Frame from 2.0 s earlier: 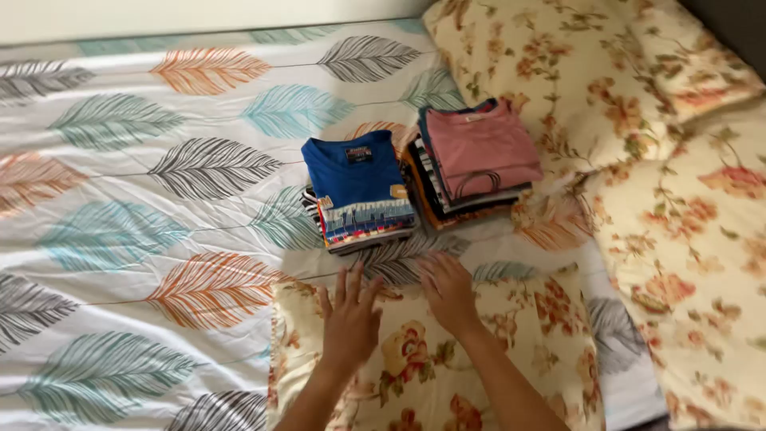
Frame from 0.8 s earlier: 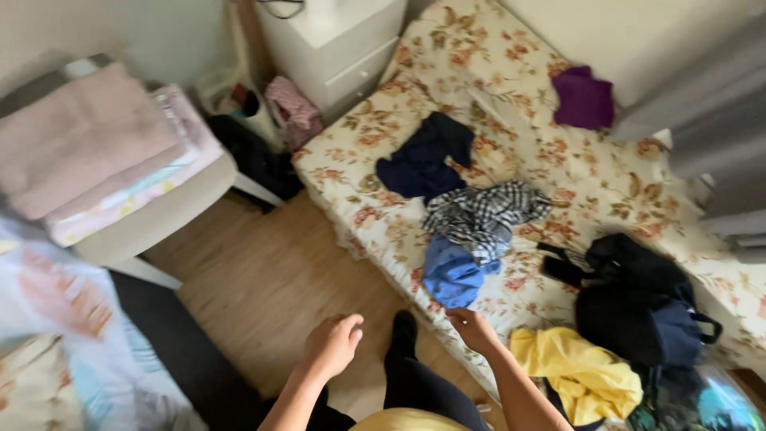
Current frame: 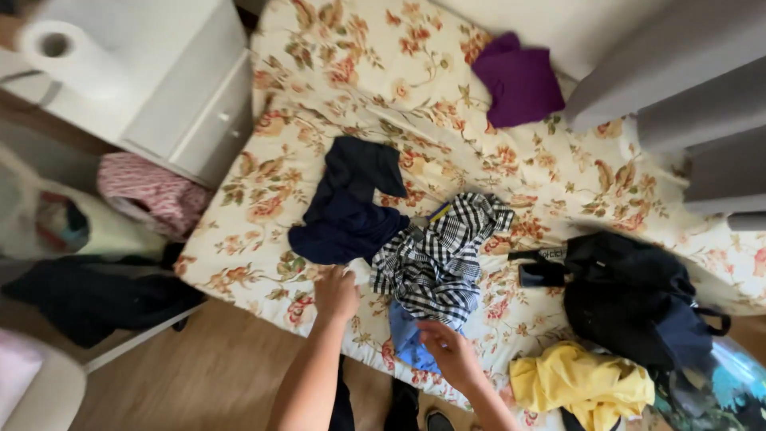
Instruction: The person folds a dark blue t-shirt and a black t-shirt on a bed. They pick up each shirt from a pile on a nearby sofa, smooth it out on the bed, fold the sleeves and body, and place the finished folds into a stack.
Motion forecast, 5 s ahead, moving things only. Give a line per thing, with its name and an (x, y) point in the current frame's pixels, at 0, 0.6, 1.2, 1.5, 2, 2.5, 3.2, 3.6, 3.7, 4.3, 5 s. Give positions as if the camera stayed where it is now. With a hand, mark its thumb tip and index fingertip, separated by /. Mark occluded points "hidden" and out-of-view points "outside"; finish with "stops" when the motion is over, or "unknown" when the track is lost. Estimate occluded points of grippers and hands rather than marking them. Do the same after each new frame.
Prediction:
navy blue t-shirt: (345, 231) (345, 231) outside outside outside outside outside outside outside outside outside
left hand: (356, 285)/(350, 275) (393, 302)/(383, 291) outside outside outside outside outside outside outside outside outside
right hand: (425, 341)/(418, 326) (428, 338)/(426, 325) outside/(470, 413) outside outside outside outside outside outside outside outside

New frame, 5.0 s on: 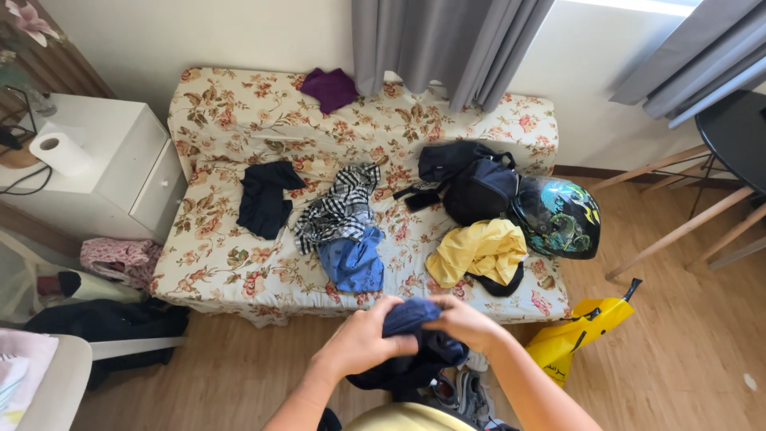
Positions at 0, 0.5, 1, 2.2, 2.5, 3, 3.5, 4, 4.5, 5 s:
navy blue t-shirt: (414, 342) (384, 336) (394, 310) (322, 340) (300, 358) (296, 286) (312, 281) (318, 300) (318, 251) (277, 259)
left hand: (413, 348)/(405, 306) (385, 323)/(385, 287) (382, 289)/(380, 296) (255, 304)/(263, 303) (274, 325)/(278, 305) (250, 267)/(252, 275) (272, 293)/(268, 295) (291, 333)/(274, 332) (277, 250)/(321, 240) (259, 283)/(271, 304)
right hand: (424, 323)/(413, 312) (410, 320)/(403, 320) (404, 335)/(390, 302) (331, 312)/(358, 297) (333, 347)/(310, 283) (335, 281)/(310, 277) (292, 221)/(281, 251) (355, 280)/(345, 263) (307, 245)/(295, 249) (294, 218)/(284, 215)

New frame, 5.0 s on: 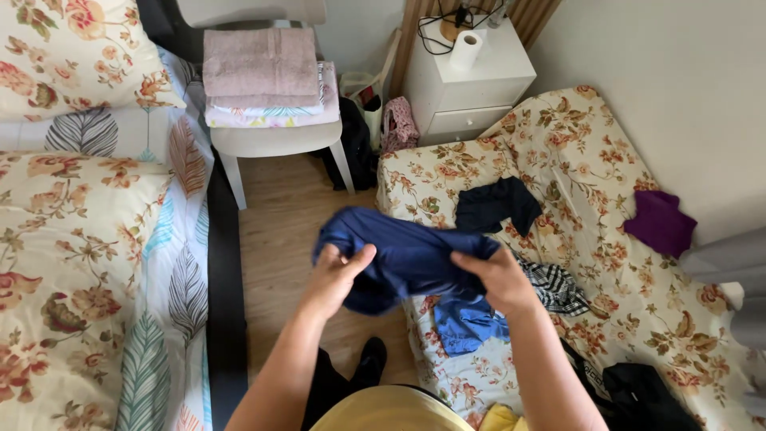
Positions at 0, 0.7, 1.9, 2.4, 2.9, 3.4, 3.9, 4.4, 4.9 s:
navy blue t-shirt: (401, 257) (366, 241) (312, 189) (301, 190) (295, 190) (281, 182) (278, 180) (272, 188) (50, 174)
left hand: (372, 251)/(356, 269) (244, 205)/(230, 200) (196, 253)/(196, 238) (241, 235)/(223, 230) (218, 262)/(206, 256) (194, 286)/(186, 289) (182, 257)/(182, 245) (166, 239)/(161, 239) outside
right hand: (449, 258)/(450, 246) (465, 219)/(463, 190) (404, 102)/(411, 99) (345, 122)/(350, 116) (341, 97)/(336, 97) (344, 85)/(330, 85) (325, 106)/(311, 104) (322, 85)/(307, 77) (302, 205)/(287, 208)

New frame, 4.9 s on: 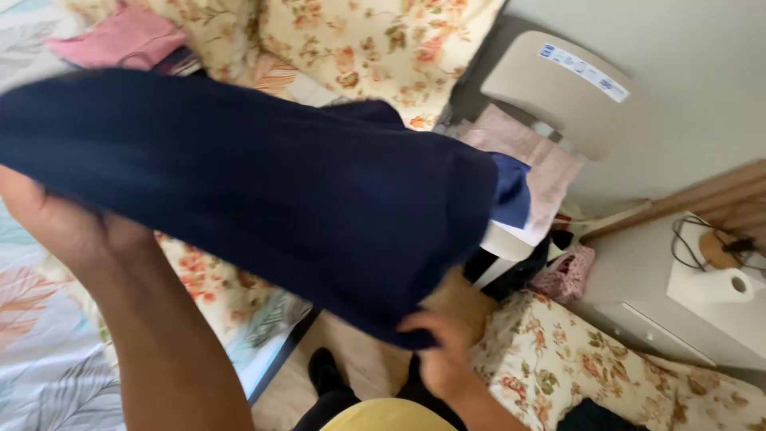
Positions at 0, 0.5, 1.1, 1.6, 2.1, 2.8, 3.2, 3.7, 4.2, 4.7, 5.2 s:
navy blue t-shirt: (287, 186) (252, 252) (213, 229) (207, 216) (190, 214) (178, 204) (149, 151) (105, 98) (168, 177) (175, 175) (169, 180)
left hand: (31, 128)/(47, 128) (65, 282)/(44, 275) (106, 292)/(75, 302) (92, 282)/(90, 298) (82, 279)/(91, 300) (20, 289)/(17, 303) outside outside (3, 318)/(13, 326) (56, 285)/(55, 305) (60, 270)/(52, 276)
right hand: (417, 344)/(405, 329) (292, 393)/(296, 388) (231, 213)/(222, 196) (234, 161)/(238, 153) (281, 122)/(287, 118) (301, 114)/(308, 111) (292, 11)/(300, 15) (353, 32)/(358, 28) (334, 139)/(338, 127) (259, 141)/(247, 137) (240, 142)/(240, 145)

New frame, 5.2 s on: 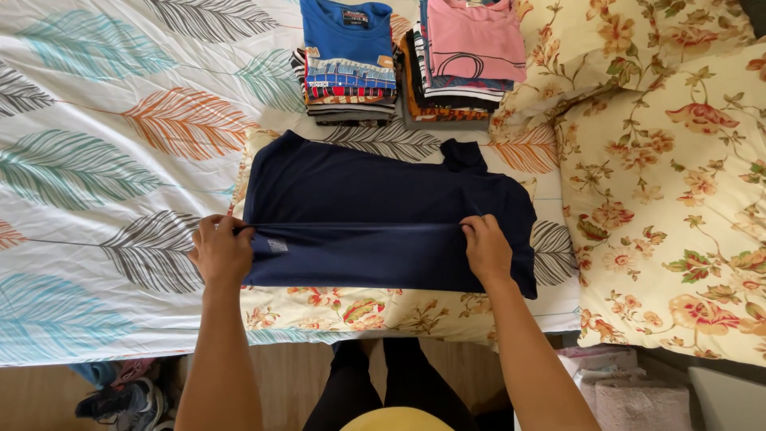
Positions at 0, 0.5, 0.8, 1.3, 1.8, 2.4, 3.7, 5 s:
navy blue t-shirt: (383, 218) (391, 216) (390, 219) (367, 244) (339, 237) (338, 204) (402, 236) (399, 231)
left hand: (253, 232)/(244, 231) (262, 243)/(247, 256) (248, 248)/(236, 250) (242, 246)/(223, 233) (266, 159)/(275, 132) (276, 144)/(262, 116) (281, 336)/(283, 337) (257, 231)/(257, 235)
right hand: (467, 228)/(464, 228) (413, 284)/(410, 270) (442, 296)/(417, 280) (386, 314)/(377, 301) (368, 174)/(365, 162) (370, 154)/(376, 140) (517, 361)/(515, 348) (571, 233)/(583, 221)

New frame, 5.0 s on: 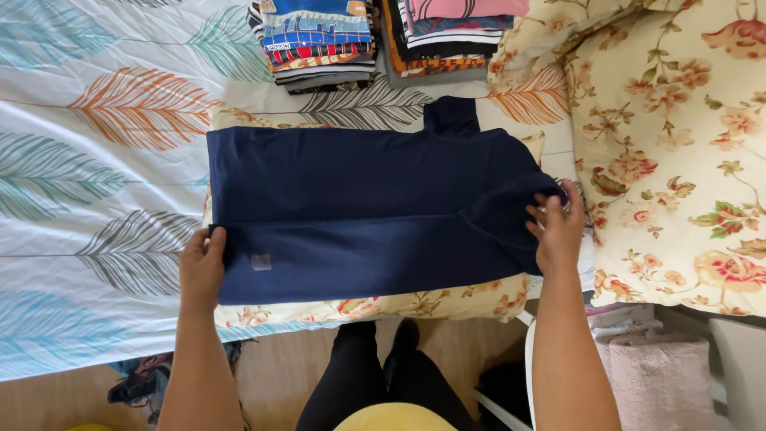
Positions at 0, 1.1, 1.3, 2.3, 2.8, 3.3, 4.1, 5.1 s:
navy blue t-shirt: (371, 213) (351, 183) (347, 179) (373, 188) (361, 181) (371, 184) (361, 182) (393, 175)
left hand: (220, 228)/(222, 231) (469, 166)/(443, 153) (466, 164)/(444, 156) (478, 159)/(486, 157) (445, 201)/(437, 200) (452, 187)/(441, 196) (495, 234)/(489, 221) (317, 211)/(291, 192)
right hand: (555, 198)/(568, 184) (520, 236)/(516, 230) (519, 242)/(511, 240) (503, 207)/(511, 206) (512, 195)/(514, 199) (518, 175)/(524, 168) (510, 213)/(509, 203) (507, 229)/(505, 223)

